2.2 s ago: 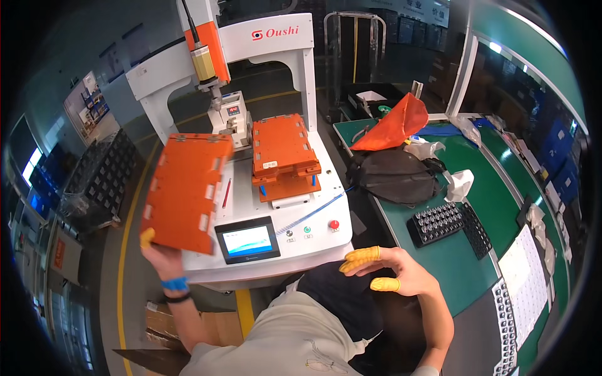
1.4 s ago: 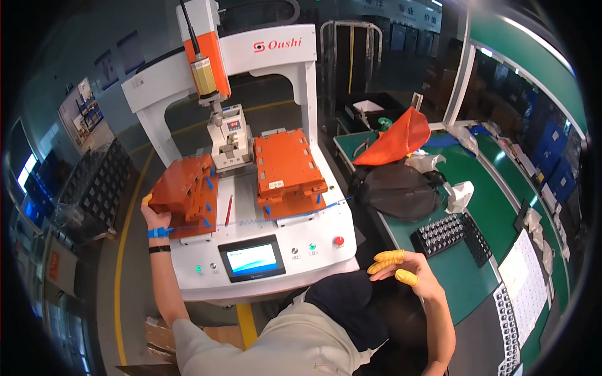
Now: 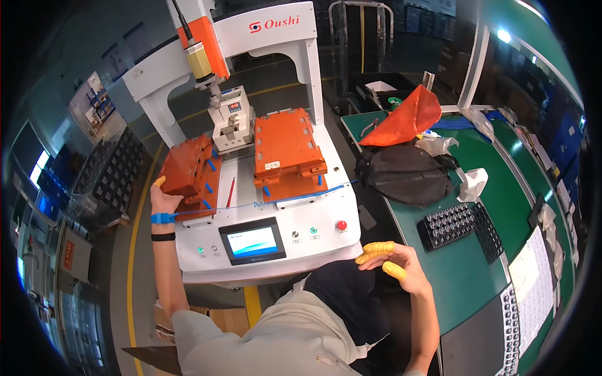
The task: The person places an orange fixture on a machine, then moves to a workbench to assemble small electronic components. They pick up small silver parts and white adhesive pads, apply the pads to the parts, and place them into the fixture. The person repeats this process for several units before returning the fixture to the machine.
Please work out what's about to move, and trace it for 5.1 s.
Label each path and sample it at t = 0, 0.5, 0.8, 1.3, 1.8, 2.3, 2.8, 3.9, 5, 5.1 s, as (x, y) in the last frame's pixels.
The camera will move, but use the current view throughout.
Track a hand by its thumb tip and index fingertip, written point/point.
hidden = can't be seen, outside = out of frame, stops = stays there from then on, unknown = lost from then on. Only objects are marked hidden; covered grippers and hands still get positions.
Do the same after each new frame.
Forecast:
orange hinged fixture: (286, 143) (286, 143) (286, 143) (289, 142) (283, 139) (299, 160) (463, 272) (475, 281) (490, 267) (491, 267)
left hand: (161, 175)/(173, 171) (162, 173)/(174, 171) (226, 238)/(201, 235) (229, 250)/(206, 244) (270, 238)/(253, 217) (251, 189)/(261, 174) (389, 277)/(412, 268) (429, 293)/(433, 273) (424, 294)/(430, 275) (424, 294)/(430, 275)
right hand: (380, 267)/(366, 249) (369, 260)/(357, 248) (314, 226)/(313, 201) (290, 173)/(287, 160) (293, 168)/(291, 159) (287, 199)/(285, 176) (419, 312)/(430, 292) (441, 311)/(461, 292) (500, 280)/(500, 291) (496, 285)/(498, 297)

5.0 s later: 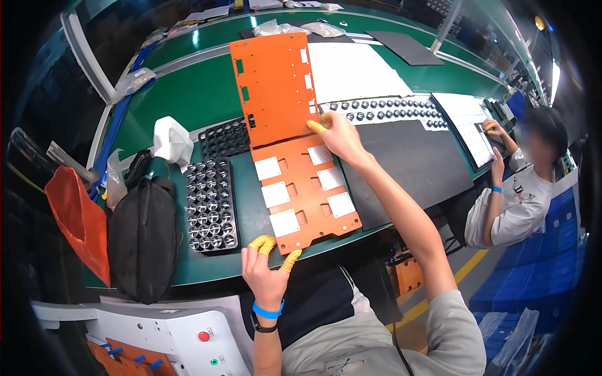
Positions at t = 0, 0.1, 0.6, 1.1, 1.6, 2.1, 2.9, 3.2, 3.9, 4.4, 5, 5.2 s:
white square board with black lens: (320, 154) (320, 154) (320, 152) (413, 127) (397, 162) (397, 162) (397, 162) (398, 161) (414, 127) (418, 123) stops
white square board with black lens: (330, 178) (330, 178) (330, 178) (379, 170) (417, 163) (422, 132) (424, 122) stops
right hand: (309, 126)/(322, 124) (314, 134)/(331, 129) (331, 153)/(339, 156) (411, 127)/(416, 126) (416, 164)/(426, 163) (422, 134)/(423, 126) (408, 130)/(415, 133) (398, 163)/(408, 159) (416, 128)/(417, 122) (384, 155)/(389, 154) (339, 201)/(345, 207) (347, 190)/(348, 201)

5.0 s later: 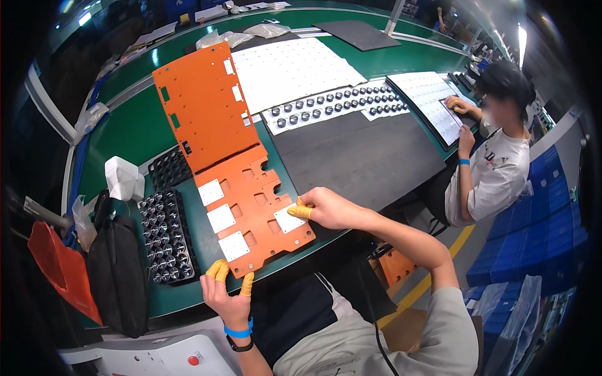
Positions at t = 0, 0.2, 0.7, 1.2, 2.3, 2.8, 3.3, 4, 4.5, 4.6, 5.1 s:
white square board with black lens: (290, 218) (294, 208) (367, 145) (363, 119) (362, 115) stops
white square board with black lens: (221, 218) (221, 218) (221, 218) (221, 218) (221, 218) (221, 218) (221, 218) (220, 217) (266, 210) (275, 204) (350, 124)
white square board with black lens: (233, 246) (233, 246) (233, 246) (233, 246) (233, 246) (233, 246) (235, 245) (234, 245) (275, 257) (283, 250) (295, 245)
left hand: (253, 271)/(227, 264) (252, 272)/(226, 264) (253, 273)/(226, 266) (253, 273)/(226, 266) (251, 273)/(223, 266) (253, 273)/(224, 266) (226, 237)/(220, 247) (206, 216)/(201, 221) (248, 208)/(265, 208) (261, 211)/(274, 204) (275, 206)/(281, 199)
right hand: (292, 212)/(302, 216) (297, 199)/(303, 210) (380, 149)/(380, 143) (365, 120)/(369, 111) (372, 119)/(373, 111) (365, 118)/(364, 108) (265, 210)/(269, 203) (254, 216)/(263, 205) (274, 219)/(275, 200) (280, 215)/(279, 197) (352, 128)/(354, 119)

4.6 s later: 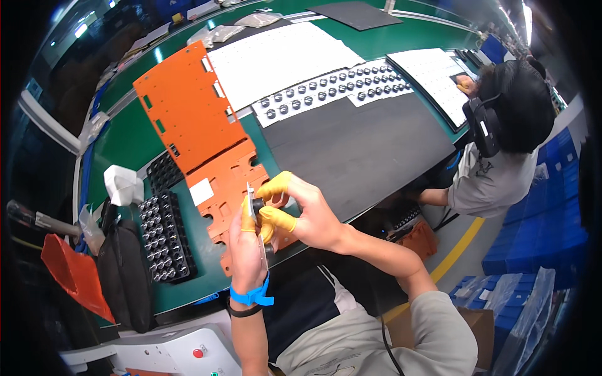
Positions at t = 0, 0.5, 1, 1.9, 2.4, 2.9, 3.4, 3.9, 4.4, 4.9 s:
white square board with black lens: (253, 205) (346, 111) (353, 104) (353, 101) stops
white square board with black lens: (265, 252) (279, 250) (282, 251) (278, 248) (254, 248) (346, 108) (340, 108) stops
white square board with black lens: (201, 191) (201, 191) (201, 191) (201, 191) (201, 191) (201, 191) (202, 192) (203, 190) (214, 178) (256, 183)
left hand: (249, 209)/(262, 202) (263, 203)/(271, 195) (265, 205)/(274, 198) (255, 202)/(266, 193) (236, 197)/(255, 189) (214, 187)/(195, 187) (202, 191)/(190, 197) (195, 197)/(186, 196) (203, 181)/(208, 178) (253, 168)/(274, 161)
right hand: (266, 213)/(264, 195) (350, 114)/(352, 104) (355, 106)/(357, 96) (335, 112)/(335, 98) (268, 254)/(261, 231) (348, 112)/(350, 100) (344, 109)/(345, 99) (345, 107)/(350, 97) (343, 105)/(345, 93) (276, 191)/(274, 166)

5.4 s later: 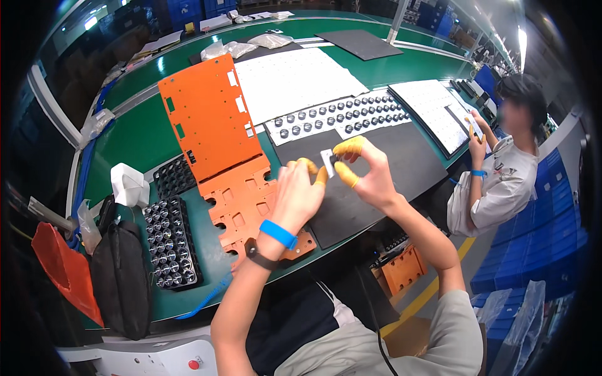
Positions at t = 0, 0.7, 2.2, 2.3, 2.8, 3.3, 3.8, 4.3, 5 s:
white square board with black lens: (328, 163) (338, 134) (336, 123) stops
stack of flat white square boards: hidden hidden hidden hidden hidden hidden hidden (257, 97) (258, 116)
left hand: (315, 172)/(309, 171) (299, 184)/(286, 182) (302, 184)/(288, 183) (303, 184)/(290, 183) (303, 185)/(288, 183) (300, 187)/(290, 184) (302, 187)/(290, 186) stops
right hand: (339, 166)/(339, 151) (342, 139)/(342, 134) (280, 104)/(297, 100) (279, 103)/(294, 102) (261, 108)/(276, 114) (250, 115)/(255, 116) (256, 115)/(256, 115) (261, 100)/(260, 100) (263, 122)/(262, 118)

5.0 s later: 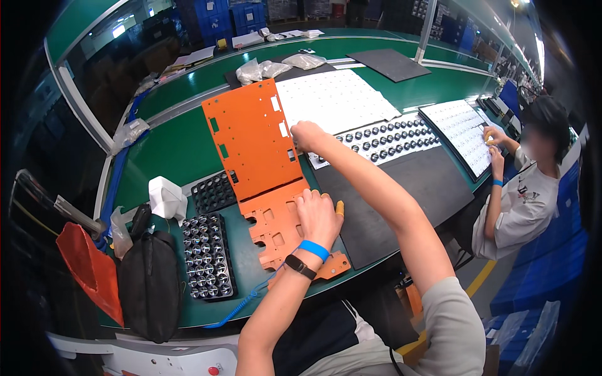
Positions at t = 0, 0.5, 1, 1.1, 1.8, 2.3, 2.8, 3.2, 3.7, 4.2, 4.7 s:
stack of flat white square boards: (295, 137) (306, 120) (309, 129) (311, 126) (295, 121) (289, 122) (288, 122) (287, 118) (311, 115) (315, 185) (330, 207)
left hand: (338, 204)/(325, 206) (338, 205)/(325, 205) (340, 205)/(326, 205) (341, 206)/(327, 206) (342, 206)/(329, 208) (339, 208)/(327, 209) (340, 207)/(327, 211) (338, 206)/(326, 211) (339, 193)/(328, 198) (303, 166)/(333, 170) (320, 179)/(343, 196)
right hand: (301, 143)/(300, 139) (311, 125)/(307, 122) (311, 132)/(314, 131) (313, 129)/(315, 128) (297, 123)/(296, 121) (289, 126)/(288, 120) (294, 126)/(295, 127) (289, 123)/(289, 122) (314, 118)/(313, 111) (327, 202)/(325, 186) (313, 132)/(313, 139)

